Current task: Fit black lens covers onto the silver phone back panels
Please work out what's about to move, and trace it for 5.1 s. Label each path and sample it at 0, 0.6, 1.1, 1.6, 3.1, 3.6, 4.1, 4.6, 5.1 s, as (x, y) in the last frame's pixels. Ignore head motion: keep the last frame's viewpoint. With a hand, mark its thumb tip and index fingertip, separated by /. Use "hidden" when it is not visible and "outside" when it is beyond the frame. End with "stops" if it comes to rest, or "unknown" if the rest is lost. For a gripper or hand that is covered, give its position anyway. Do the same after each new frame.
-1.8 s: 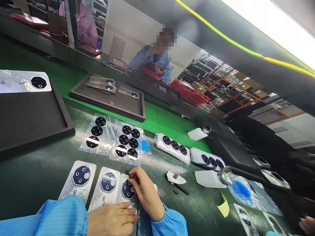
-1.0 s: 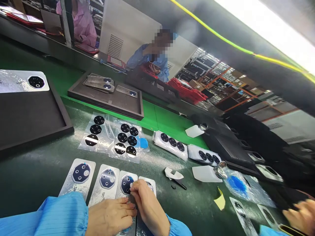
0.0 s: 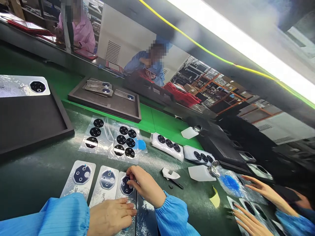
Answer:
blue protective lens film: (127, 185) (125, 185) (138, 160) (108, 203) (104, 222) stops
left hand: (126, 227)/(134, 223) (127, 226)/(132, 225) (125, 223)/(137, 223) (116, 205)/(122, 204) (103, 214)/(114, 210) stops
right hand: (131, 181)/(128, 178) (127, 184)/(124, 173) (142, 162)/(144, 156) (119, 193)/(113, 189) (113, 171)/(108, 171) (113, 175)/(107, 179) (114, 174)/(110, 170) (113, 172)/(109, 170) (113, 171)/(107, 170)

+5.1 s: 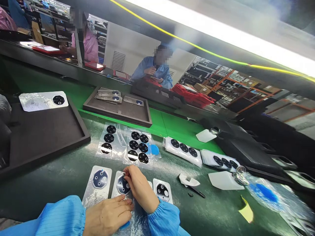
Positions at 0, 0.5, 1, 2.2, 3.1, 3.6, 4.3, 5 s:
blue protective lens film: (125, 226) (125, 225) (124, 228) (125, 228) (103, 201) (93, 224) stops
blue protective lens film: (123, 185) (123, 185) (122, 185) (124, 174) (105, 202) hidden hidden hidden
left hand: (123, 217)/(135, 217) (124, 217)/(133, 219) (126, 220)/(135, 219) (124, 217)/(133, 217) (104, 208)/(115, 195) (95, 215)/(106, 206) stops
right hand: (129, 176)/(123, 175) (130, 177)/(123, 178) (128, 187)/(122, 187) (120, 176)/(122, 167) (112, 205)/(105, 204) (114, 184)/(102, 177) (108, 182)/(97, 179) (108, 175)/(104, 174)

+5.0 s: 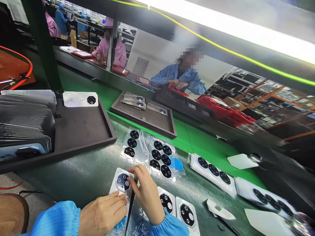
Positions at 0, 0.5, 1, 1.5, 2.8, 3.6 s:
blue protective lens film: (120, 224) (120, 223) (121, 222) (121, 222) (116, 191) (118, 226)
blue protective lens film: (123, 182) (123, 182) (123, 182) (123, 182) (130, 204) (118, 226)
left hand: (122, 213)/(129, 209) (123, 214)/(129, 211) (123, 211)/(129, 209) (124, 212)/(128, 213) (120, 193)/(128, 202) (122, 215)/(132, 212)
right hand: (132, 178)/(128, 176) (129, 173)/(127, 175) (128, 172)/(125, 176) (128, 177)/(125, 180) (140, 192)/(141, 202) (138, 188)/(129, 180)

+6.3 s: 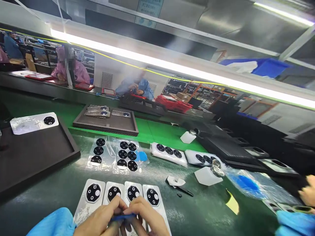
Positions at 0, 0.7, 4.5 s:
blue protective lens film: (123, 217) (143, 149) (120, 149)
black tool with white wiping cloth: (176, 182) hidden (176, 193)
left hand: (124, 220)/(127, 222) (105, 181)/(109, 172) (156, 228)/(158, 196)
right hand: (131, 212)/(125, 215) (140, 147)/(141, 147) (184, 202)/(177, 200)

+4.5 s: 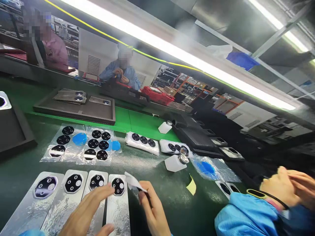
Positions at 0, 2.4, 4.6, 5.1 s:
black tool with white wiping cloth: (134, 183) (122, 207) (185, 158) (185, 158)
left hand: (106, 221)/(112, 188) (120, 202)/(119, 205) unknown

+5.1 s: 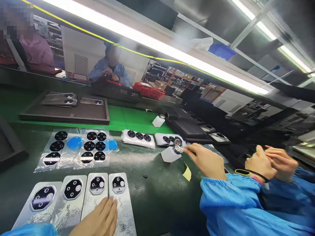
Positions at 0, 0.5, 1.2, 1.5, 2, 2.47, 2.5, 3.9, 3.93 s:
black tool with white wiping cloth: (180, 149) (124, 189) (124, 187) (124, 187) (124, 187) (125, 187) (125, 187) (120, 182) (120, 182)
left hand: (119, 230)/(120, 208) outside/(120, 206) outside/(120, 207) outside/(120, 207) outside/(120, 206) outside/(119, 206) outside/(120, 206) (122, 234)/(120, 205) (122, 234)/(120, 206)
right hand: (182, 151)/(182, 152) (128, 188)/(125, 191) (130, 187)/(125, 189) (130, 188)/(126, 190) (130, 188)/(126, 190) (130, 186)/(126, 190) (130, 186)/(126, 190) (124, 184)/(122, 187) (124, 184)/(122, 187)

